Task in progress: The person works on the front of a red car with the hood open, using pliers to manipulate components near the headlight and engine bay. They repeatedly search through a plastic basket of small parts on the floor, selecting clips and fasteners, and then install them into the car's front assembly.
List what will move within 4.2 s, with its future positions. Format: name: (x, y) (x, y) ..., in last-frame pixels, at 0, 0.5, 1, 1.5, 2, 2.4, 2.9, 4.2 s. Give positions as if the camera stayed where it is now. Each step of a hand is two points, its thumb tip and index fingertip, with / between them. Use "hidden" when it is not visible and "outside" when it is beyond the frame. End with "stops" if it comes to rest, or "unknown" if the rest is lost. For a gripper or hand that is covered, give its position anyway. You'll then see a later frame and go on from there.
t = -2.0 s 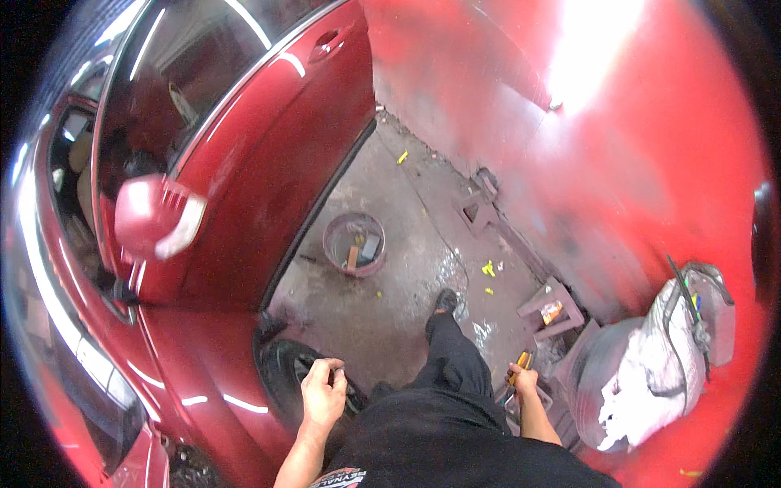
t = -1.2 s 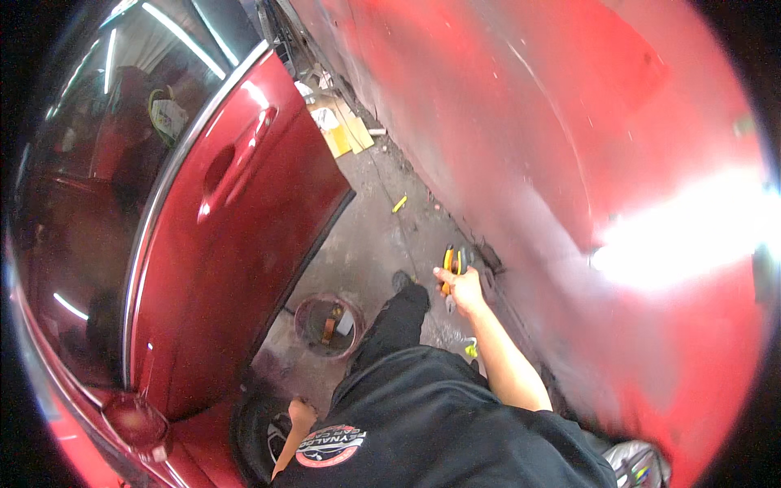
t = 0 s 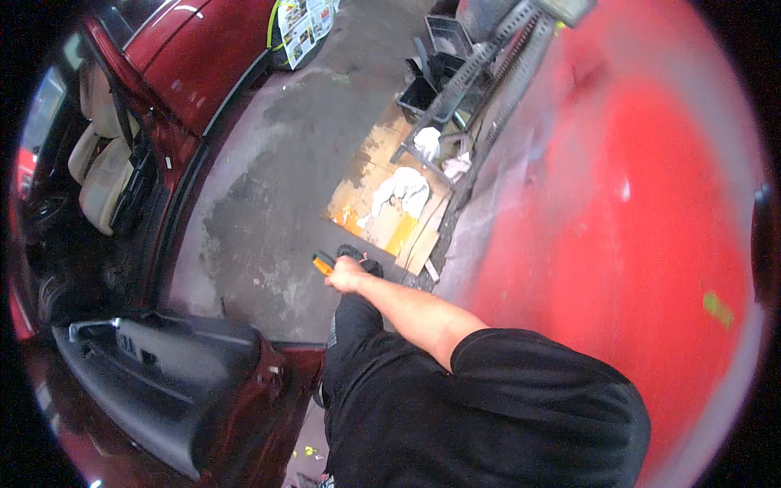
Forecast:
yellow-handled pliers: (327, 267) (405, 153) (392, 126) (358, 25) (370, 51) (380, 46) (358, 40) (356, 29)
green and white license plate: hidden hidden hidden hidden hidden hidden (439, 37) (435, 63)
left hand: (309, 400)/(311, 400) (262, 280)/(265, 284) (255, 110)/(252, 114) (355, 17)/(358, 14) (404, 31)/(405, 30) (420, 42)/(417, 40) (435, 38)/(437, 37) (433, 60)/(436, 62)
right hand: (326, 283)/(336, 279) (399, 161)/(406, 167) (381, 124)/(386, 131) (358, 21)/(356, 24) (370, 48)/(370, 52) (380, 45)/(379, 48) (358, 38)/(353, 37) (356, 27)/(353, 27)

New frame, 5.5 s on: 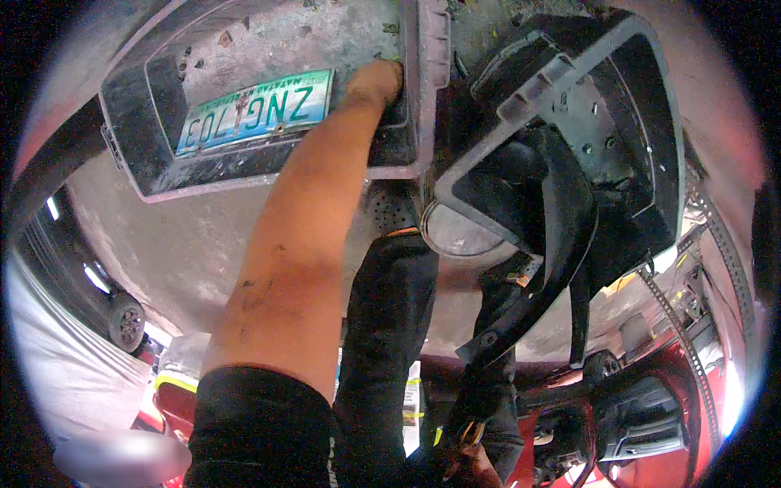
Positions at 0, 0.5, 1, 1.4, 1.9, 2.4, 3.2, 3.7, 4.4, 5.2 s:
yellow-handled pliers: (470, 437) (471, 433) (481, 429) (492, 433) (495, 436) (491, 435) (480, 434) (480, 435) (483, 434) (477, 432)
black plastic mud flap: (549, 213) (549, 213) (549, 213) (551, 212) (537, 237) (437, 271) (299, 84) (387, 104) stops
black plastic mud flap: (614, 250) (614, 250) (614, 250) (614, 250) (614, 250) (614, 250) (614, 250) (614, 250) (602, 195) (672, 354)
left hand: (391, 79)/(389, 78) (343, 92)/(350, 81) (377, 158)/(353, 117) (541, 291)/(499, 248) (471, 342)/(456, 317) outside/(374, 398) (307, 110)/(281, 119) (473, 171)/(478, 113) (489, 224)/(479, 213) outside/(452, 487)
right hand: (460, 447)/(454, 449) (463, 442)/(457, 437) (471, 438)/(464, 434) (481, 439)/(477, 436) (484, 446)/(480, 443) (483, 440)/(474, 440) (468, 442)/(465, 439) (470, 440)/(463, 438) (473, 446)/(468, 439) (467, 442)/(461, 435)

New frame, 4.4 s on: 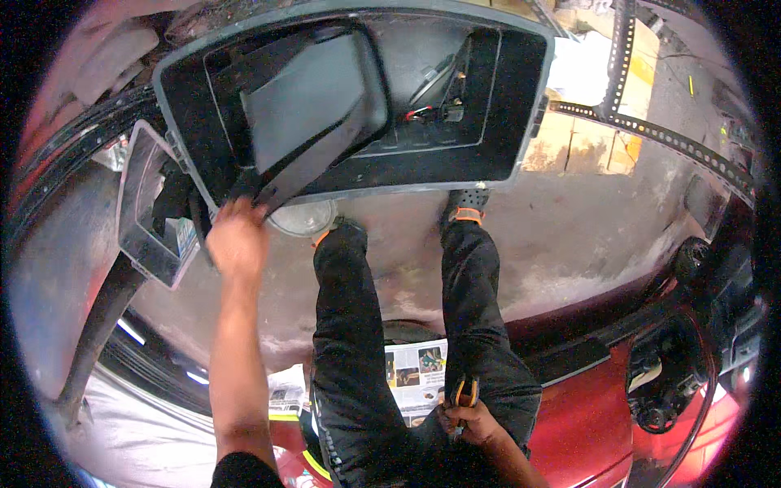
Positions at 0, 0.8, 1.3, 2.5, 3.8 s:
yellow-handled pliers: (464, 400) (458, 399) (459, 400) (385, 294) (381, 287)
black plastic mud flap: (311, 112) (155, 244) (200, 194) (268, 118) (247, 122)
left hand: (259, 208)/(249, 206) (183, 374)/(209, 382) (160, 329)/(216, 314) (242, 195)/(205, 165) (406, 134)/(403, 108)
right hand: (449, 415)/(445, 407) (443, 411)/(439, 404) (444, 411)/(439, 406) (378, 308)/(381, 307) (370, 304)/(372, 302)

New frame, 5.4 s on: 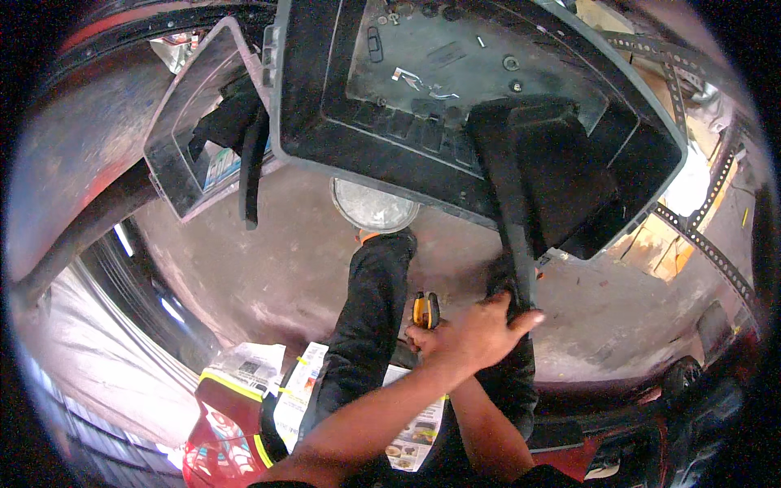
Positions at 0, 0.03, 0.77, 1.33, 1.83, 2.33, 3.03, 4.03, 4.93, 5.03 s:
yellow-handled pliers: (425, 316) (425, 315) (422, 314) (421, 312) (445, 336) (542, 449) outside outside hidden hidden
left hand: (534, 311)/(500, 304) (522, 302)/(491, 294) (400, 99)/(398, 93) (405, 127)/(393, 102) (453, 354)/(439, 345) (539, 460)/(536, 446) outside unknown
right hand: (409, 330)/(415, 333) (410, 328)/(417, 329) (405, 327)/(410, 330) (407, 322)/(412, 325) (435, 356)/(442, 353) (544, 437)/(536, 432) outside unknown

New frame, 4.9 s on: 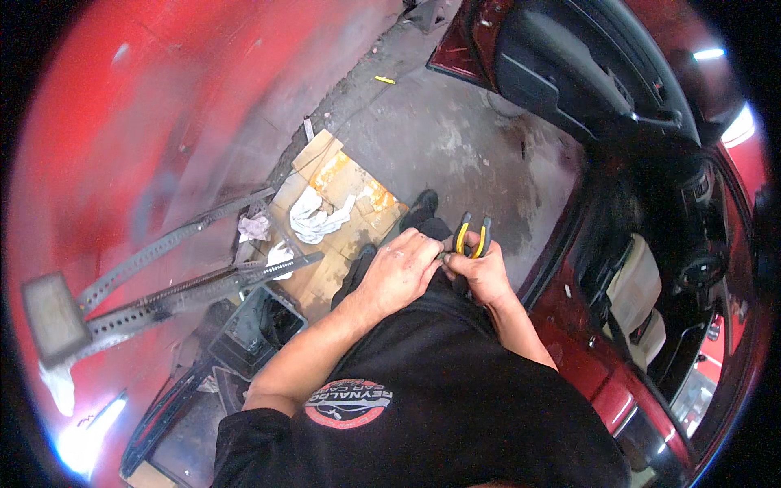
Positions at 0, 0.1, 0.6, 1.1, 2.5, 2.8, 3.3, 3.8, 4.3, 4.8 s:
yellow-handled pliers: (470, 245) (470, 214) (436, 91) (402, 36) (493, 23) (525, 2) outside outside (575, 17) (571, 26)
small dark fastener clip: (442, 256) (444, 225) hidden hidden hidden hidden hidden outside (578, 0) (575, 14)
left hand: (435, 263)/(437, 249) (439, 231)/(440, 216) (349, 115)/(345, 106) (290, 29)/(288, 28) outside outside outside outside (549, 13)/(549, 13) (546, 21)/(546, 21)
right hand: (447, 256)/(447, 248) (449, 227)/(448, 221) (429, 103)/(434, 103) (390, 38)/(393, 40) (487, 18)/(486, 21) outside/(522, 2) outside outside (572, 15)/(573, 17) (570, 25)/(570, 27)

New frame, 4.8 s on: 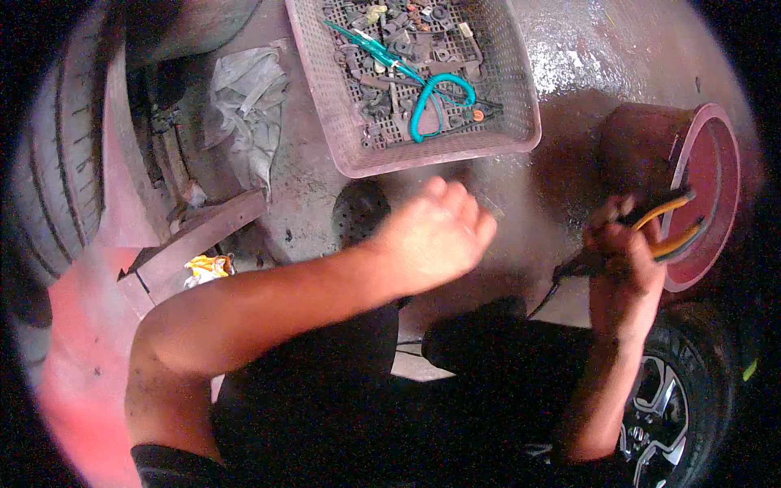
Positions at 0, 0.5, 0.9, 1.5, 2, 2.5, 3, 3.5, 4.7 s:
yellow-handled pliers: (628, 240) (647, 245) (656, 245) (647, 234) (630, 225) (621, 205) (620, 200) (610, 202) (585, 198)
plastic basket of small parts: (412, 71) (420, 91) (418, 99) (414, 93) (414, 81) (412, 86) (412, 86) (415, 90) (414, 83)
small dark fastener clip: outside (631, 229) (636, 215) hidden hidden hidden hidden hidden (549, 179)
left hand: (461, 236)/(465, 219) (428, 218)/(420, 195) (380, 134)/(404, 113) (483, 165)/(483, 158) (488, 156)/(487, 146) (487, 152)/(504, 103) (419, 92)/(410, 86) (354, 36)/(355, 33) (375, 80)/(382, 70)
right hand: (618, 230)/(623, 198) (638, 228)/(639, 199) (645, 229)/(646, 203) (626, 217)/(630, 199) (614, 210)/(616, 190) (601, 193)/(605, 174) (603, 185)/(606, 168) (591, 186)/(595, 172) (550, 190)/(559, 172)

